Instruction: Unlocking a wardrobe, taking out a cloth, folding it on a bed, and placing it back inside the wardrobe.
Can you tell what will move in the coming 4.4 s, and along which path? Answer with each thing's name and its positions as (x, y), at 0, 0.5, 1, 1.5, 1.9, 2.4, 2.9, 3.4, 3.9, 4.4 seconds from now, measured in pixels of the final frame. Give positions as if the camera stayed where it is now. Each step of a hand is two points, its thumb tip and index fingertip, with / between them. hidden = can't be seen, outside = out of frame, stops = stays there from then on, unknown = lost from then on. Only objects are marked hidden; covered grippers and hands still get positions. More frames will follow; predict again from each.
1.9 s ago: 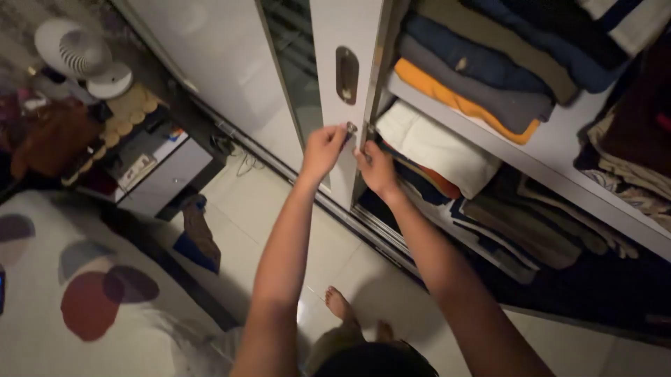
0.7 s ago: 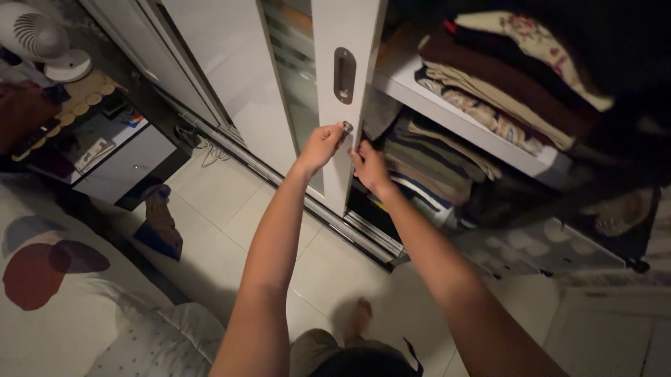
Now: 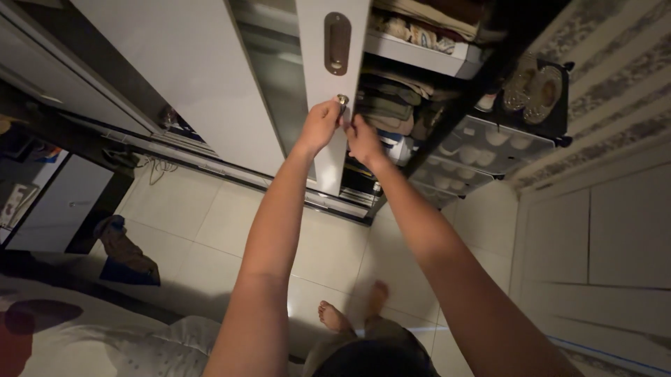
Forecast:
white sliding wardrobe door with glass strip: (262, 89) (291, 90) (308, 91) (306, 124) (326, 167) stops
bunch of keys: (340, 104) (380, 119) (411, 125) (415, 128) (433, 142) stops
left hand: (339, 97)/(344, 121) (377, 115)/(380, 137) (406, 122)/(409, 147) (405, 120)/(408, 136) (406, 141)/(390, 141) outside outside outside outside outside
right hand: (348, 125)/(346, 127) (381, 130)/(370, 139) (390, 160)/(391, 144) (386, 167)/(377, 154) (388, 176)/(377, 162) (357, 358)/(333, 350) outside outside outside outside

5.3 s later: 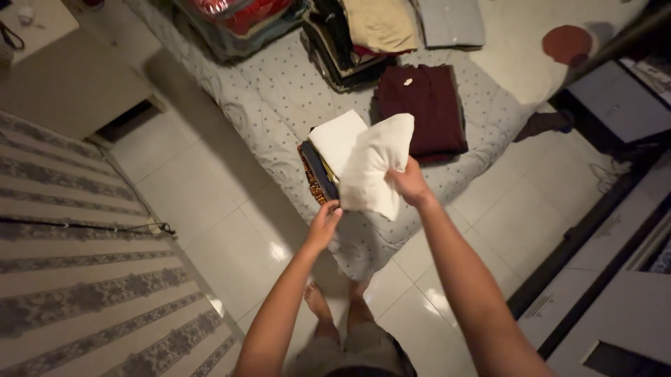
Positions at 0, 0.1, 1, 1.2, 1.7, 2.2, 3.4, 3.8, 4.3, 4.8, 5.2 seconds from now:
folded white cloth: (377, 165) (390, 169) (536, 293) (599, 324) (639, 280) outside (621, 72) (588, 6) (519, 39) (517, 41) (516, 44)
left hand: (341, 208)/(339, 202) (334, 210)/(338, 210) (520, 285)/(518, 247) (580, 319)/(589, 281) (581, 263)/(577, 229) (608, 187)/(594, 164) (588, 73)/(586, 71) outside (514, 59)/(505, 57) (514, 41)/(510, 26) (507, 40)/(498, 27)
right hand: (386, 171)/(386, 156) (398, 174)/(397, 159) (566, 307)/(577, 280) (625, 344)/(640, 310) outside outside (647, 65)/(630, 53) (604, 15)/outside (527, 72)/(527, 64) (515, 37)/(522, 27) (524, 33)/(542, 18)

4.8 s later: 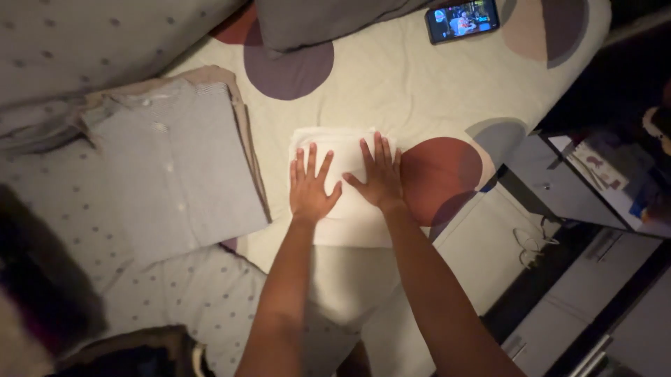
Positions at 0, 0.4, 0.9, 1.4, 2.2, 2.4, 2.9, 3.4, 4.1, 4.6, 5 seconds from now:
folded white cloth: (345, 185) (347, 186) (342, 188) (341, 190) (341, 185) (342, 186) (338, 188) (343, 186) (340, 189) (339, 218) (344, 281)
left hand: (341, 183)/(331, 151) (330, 179)/(309, 157) (298, 221)/(294, 228) (303, 218)/(289, 198) (343, 168)/(336, 136) (342, 170)/(336, 138) (310, 199)/(294, 173) (353, 178)/(349, 144) (316, 224)/(279, 201) (310, 221)/(308, 206) (339, 298)/(320, 247)
right hand: (342, 175)/(360, 140) (363, 156)/(394, 123) (378, 209)/(386, 212) (385, 215)/(401, 205) (345, 153)/(358, 126) (346, 156)/(362, 130) (360, 199)/(374, 176) (357, 179)/(368, 153) (366, 222)/(389, 203) (358, 228)/(378, 209) (370, 308)/(390, 260)

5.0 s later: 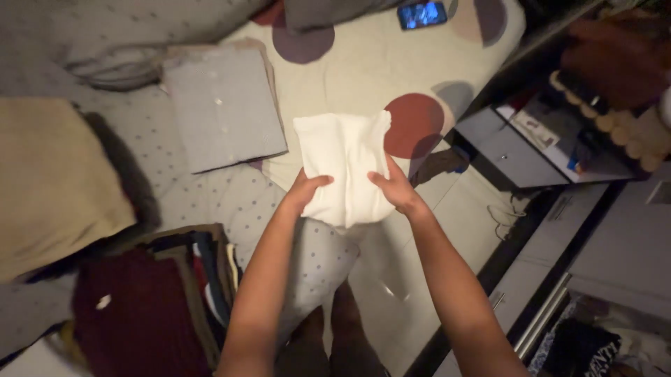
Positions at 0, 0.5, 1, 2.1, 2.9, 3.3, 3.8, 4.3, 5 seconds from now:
folded white cloth: (344, 168) (349, 298) outside outside outside outside outside outside outside
left hand: (340, 181)/(325, 160) (317, 275)/(304, 234) outside outside outside outside outside outside outside
right hand: (362, 171)/(375, 146) (375, 286)/(378, 245) outside/(386, 340) outside outside outside outside outside outside

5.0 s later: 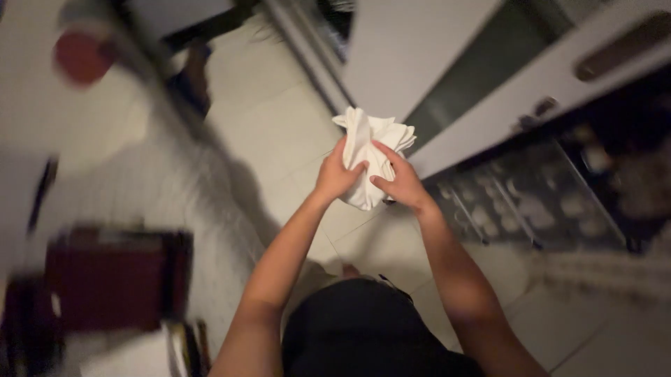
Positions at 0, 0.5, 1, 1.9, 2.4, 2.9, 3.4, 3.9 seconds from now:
white sliding wardrobe door with glass strip: (467, 68) (467, 68) (467, 68) (467, 68) (467, 68) (467, 68) (454, 42) (421, 41)
bunch of keys: (535, 113) (535, 113) (535, 113) (535, 113) (535, 113) (535, 113) (529, 97) (487, 47)
folded white cloth: (371, 155) (241, 306) outside outside outside hidden hidden hidden
left hand: (366, 162)/(350, 131) (225, 300)/(201, 295) outside outside (249, 264)/(228, 236) (505, 153)/(500, 128) (530, 103)/(528, 100) (490, 41)/(475, 58)
right hand: (371, 178)/(373, 139) (261, 252)/(247, 222) outside/(94, 353) (162, 361)/(139, 354) (308, 230)/(293, 210) (504, 159)/(531, 117) (501, 155)/(530, 108) (474, 97)/(503, 49)

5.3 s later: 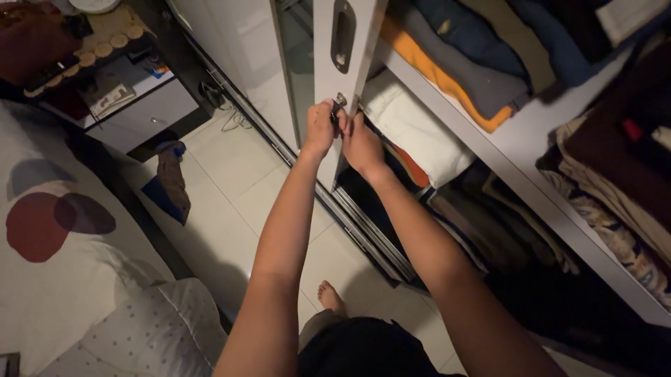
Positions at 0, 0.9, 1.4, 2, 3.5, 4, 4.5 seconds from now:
white sliding wardrobe door with glass strip: (299, 63) (289, 54) (287, 73) stops
bunch of keys: (335, 107) (325, 93) (311, 69) stops
left hand: (335, 100)/(349, 126) (321, 85)/(340, 115) (335, 197)/(326, 191) (356, 206)/(357, 200) (362, 170)/(366, 168) (371, 165)/(371, 162) (348, 187)/(349, 176)
right hand: (346, 132)/(350, 127) (338, 121)/(341, 111) (370, 227)/(362, 219) (400, 206)/(404, 198) (405, 196)/(400, 197) (403, 195)/(401, 196) (340, 202)/(338, 204)

